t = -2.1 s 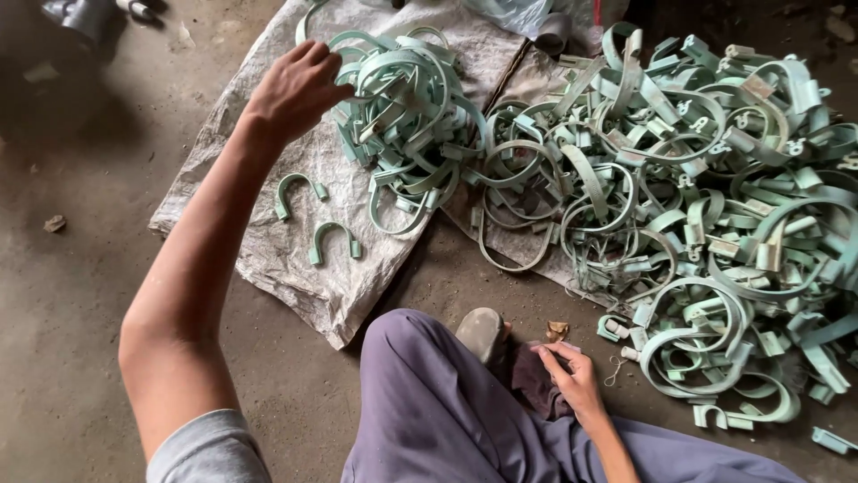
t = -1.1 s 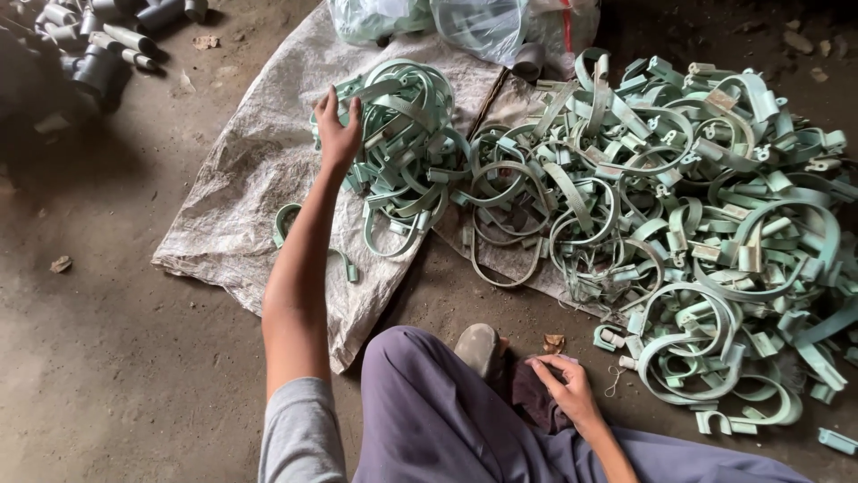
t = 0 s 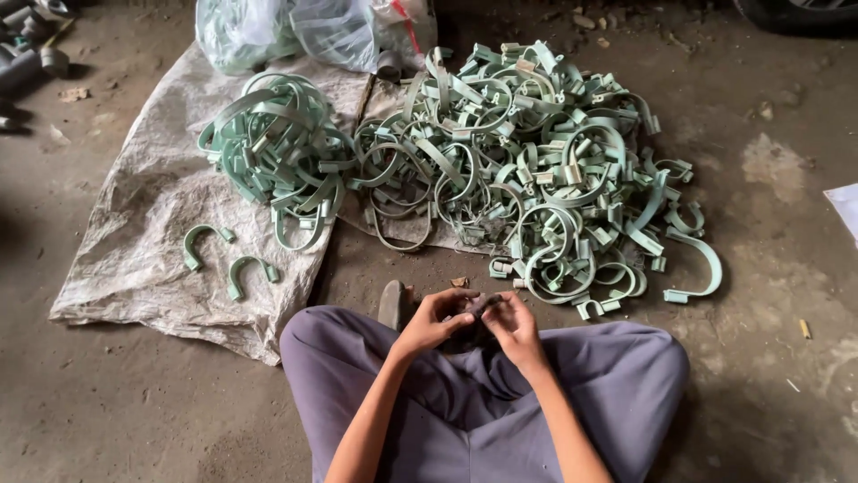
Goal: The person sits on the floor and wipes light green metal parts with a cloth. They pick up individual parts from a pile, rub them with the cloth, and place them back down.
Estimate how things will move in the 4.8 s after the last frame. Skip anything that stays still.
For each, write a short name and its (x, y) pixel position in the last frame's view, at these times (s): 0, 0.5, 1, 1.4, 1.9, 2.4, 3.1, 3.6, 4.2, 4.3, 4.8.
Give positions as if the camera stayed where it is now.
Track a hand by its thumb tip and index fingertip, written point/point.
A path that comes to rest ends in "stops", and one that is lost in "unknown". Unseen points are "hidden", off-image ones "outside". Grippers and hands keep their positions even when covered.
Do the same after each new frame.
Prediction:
dark purple cloth: (475, 317) (457, 316) (446, 307) (448, 311) (453, 313) (453, 314) (461, 310) (468, 307) (468, 298) stops
left hand: (476, 317)/(480, 291) (463, 290)/(454, 289) (422, 276)/(436, 267) (425, 279)/(436, 274) (438, 286)/(452, 287) (451, 293)/(449, 280) (440, 284)/(436, 257) (454, 281)/(448, 257) (474, 301)/(464, 271) (471, 300)/(464, 277) (464, 295)/(460, 286)
right hand: (482, 313)/(487, 302) (469, 299)/(472, 296) (457, 302)/(457, 300) (457, 300)/(456, 299) (454, 315)/(451, 310) (465, 321)/(460, 309) (487, 282)/(483, 283) (495, 314)/(487, 277) (483, 304)/(479, 264) (479, 303)/(479, 268) (476, 292)/(477, 279)

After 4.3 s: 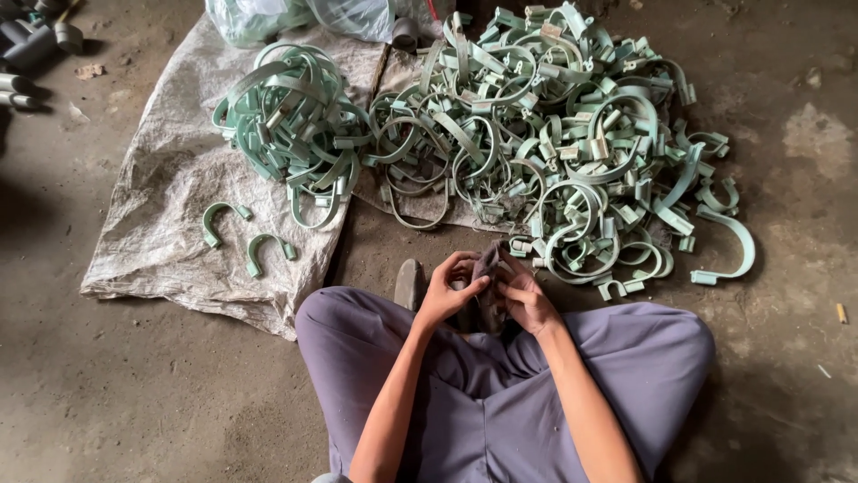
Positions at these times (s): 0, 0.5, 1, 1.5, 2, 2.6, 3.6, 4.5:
dark purple cloth: (485, 282) (482, 279) (469, 288) (543, 297) (561, 278) (547, 284) (512, 301) (491, 267)
large green U-shaped clamp: (568, 220) (568, 220) (568, 220) (568, 220) (573, 218) (563, 208) (506, 235) (504, 218)
left hand: (489, 282)/(482, 258) (481, 276)/(477, 267) (479, 279)/(460, 266) (460, 257)/(451, 257) (462, 259)/(454, 255) (464, 261)/(457, 256) (480, 280)/(475, 268) (362, 156)/(351, 121)
right hand: (496, 285)/(496, 249) (494, 274)/(495, 260) (470, 292)/(471, 269) (557, 250)/(545, 257) (575, 236)/(597, 238) (564, 246)/(582, 246) (496, 269)/(508, 285) (491, 251)/(505, 269)

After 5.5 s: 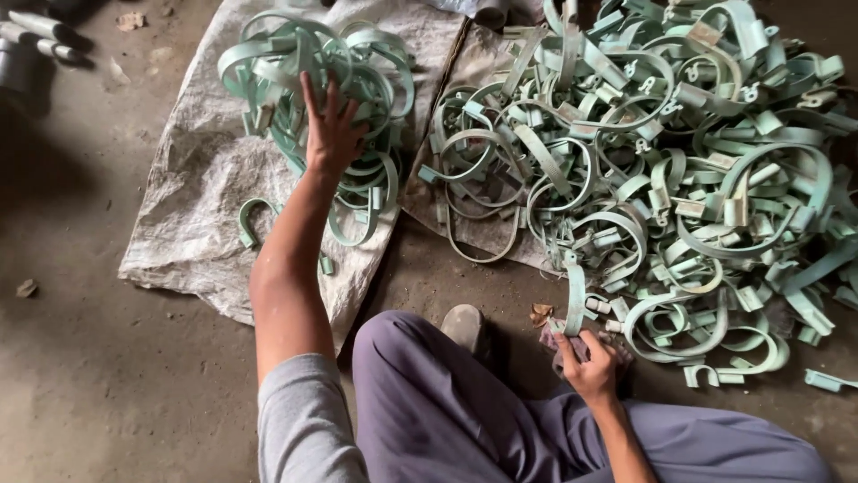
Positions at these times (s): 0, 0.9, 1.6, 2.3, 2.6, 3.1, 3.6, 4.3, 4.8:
large green U-shaped clamp: (575, 295) (567, 299) (560, 304) (556, 306) (554, 308) (555, 303) stops
tangled bunch of green clamps: (319, 97) (316, 96) (334, 112) (328, 117) (324, 123) (333, 106) (335, 116) (319, 115) (329, 122)
left hand: (373, 155)/(365, 112) (364, 145)/(360, 123) (395, 247)/(399, 198) (357, 216)/(358, 209) (305, 162)/(315, 166) (284, 71)/(242, 45) (278, 68)/(199, 81) (318, 120)/(240, 90) (295, 155)/(252, 147)
right hand: (559, 335)/(582, 360) (553, 339)/(574, 359) (546, 343)/(568, 362) (543, 345)/(563, 361) (543, 346)/(565, 361) (544, 341)/(566, 356) stops

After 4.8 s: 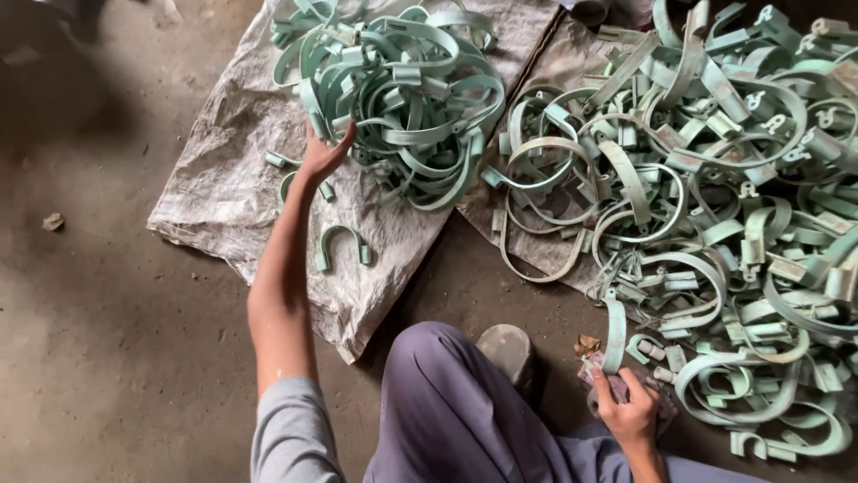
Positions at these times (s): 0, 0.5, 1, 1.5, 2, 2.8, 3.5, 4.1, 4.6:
dark purple cloth: (617, 389) (613, 383) (614, 386) (620, 396) (634, 405) (633, 398) (633, 396) (630, 393) (614, 397)
tangled bunch of green clamps: (395, 97) (391, 95) (391, 95) (391, 95) (391, 97) (392, 93) (388, 88) (387, 77) (377, 93)
left hand: (357, 128)/(308, 111) (304, 162)/(303, 163) (305, 170)/(300, 131) (282, 48)/(291, 36) (415, 175)/(432, 141) (396, 74)/(406, 37) (450, 186)/(464, 127) (453, 181)/(447, 123) (348, 226)/(314, 189)

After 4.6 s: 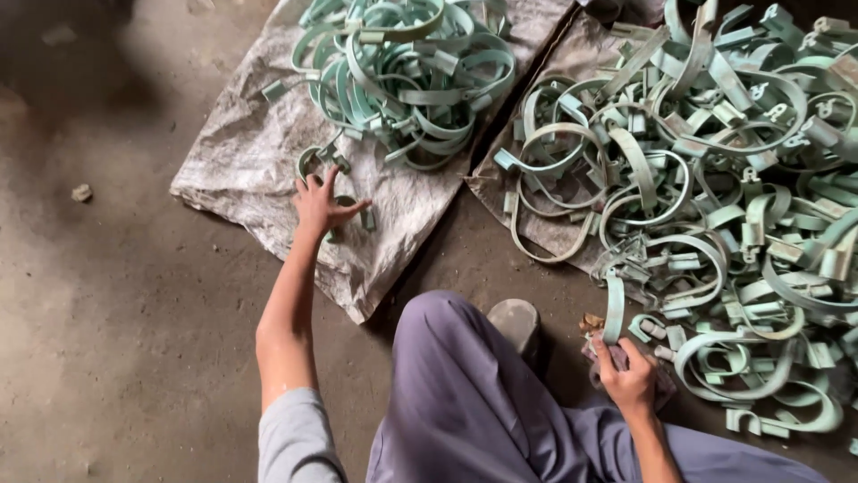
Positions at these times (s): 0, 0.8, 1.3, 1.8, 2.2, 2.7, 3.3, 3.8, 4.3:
dark purple cloth: (619, 366) (620, 390) (675, 479) (666, 470) outside outside outside outside outside
large green U-shaped clamp: (614, 307) (635, 323) (702, 380) (663, 389) (650, 413) (638, 414) (599, 368) (596, 370) (599, 384)
small green U-shaped clamp: (349, 213) (349, 237) stops
left hand: (369, 202)/(338, 166) (447, 274)/(437, 247) (619, 429)/(614, 413) (614, 427)/(621, 405) (597, 413)/(607, 412) (625, 447)/(636, 429) (602, 420)/(599, 400) (588, 421)/(589, 406) (595, 435)/(595, 417)
right hand: (596, 340)/(613, 361) (613, 356)/(627, 381) (692, 421)/(688, 450) (695, 443)/(698, 423) (662, 468)/(664, 443) (637, 447)/(641, 433) (617, 439)/(614, 429) (604, 444)/(604, 446) (650, 408)/(646, 406)

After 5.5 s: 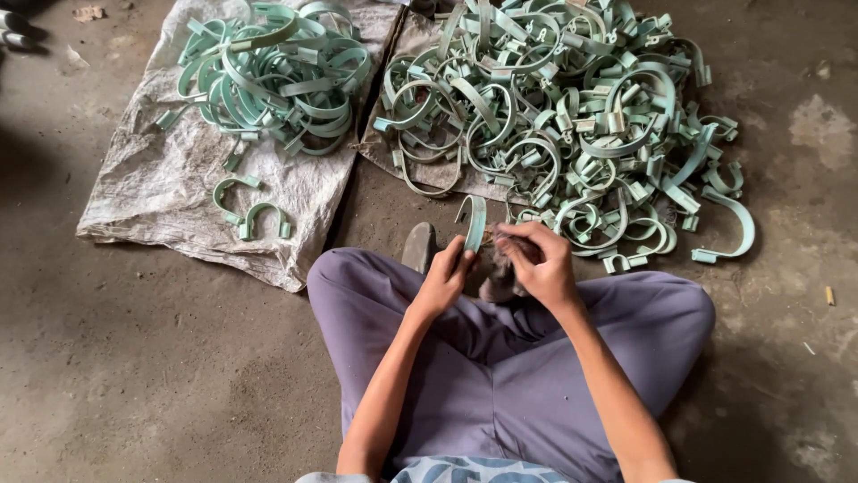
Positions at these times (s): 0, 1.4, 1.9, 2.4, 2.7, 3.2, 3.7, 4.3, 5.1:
dark purple cloth: (503, 268) (477, 274) (474, 281) (488, 264) (481, 263) (477, 271) (471, 249) (468, 257) (494, 288)
large green U-shaped clamp: (476, 220) (474, 215) (470, 202) (447, 207) (445, 209) (416, 208) (400, 207) (382, 208) (411, 217)
left hand: (471, 252)/(473, 260) (456, 248)/(464, 244) (453, 241)/(461, 240) (441, 237)/(452, 234) (457, 251)/(448, 231) (427, 243)/(421, 230) (419, 239)/(411, 229) (397, 239)/(392, 230) (419, 231)/(412, 227)
right hand: (493, 241)/(496, 229) (474, 227)/(482, 227) (465, 240)/(471, 241) (521, 236)/(519, 213) (486, 258)/(505, 236) (480, 267)/(487, 256) (530, 234)/(532, 247) (523, 262)/(517, 253) (571, 295)/(547, 300)

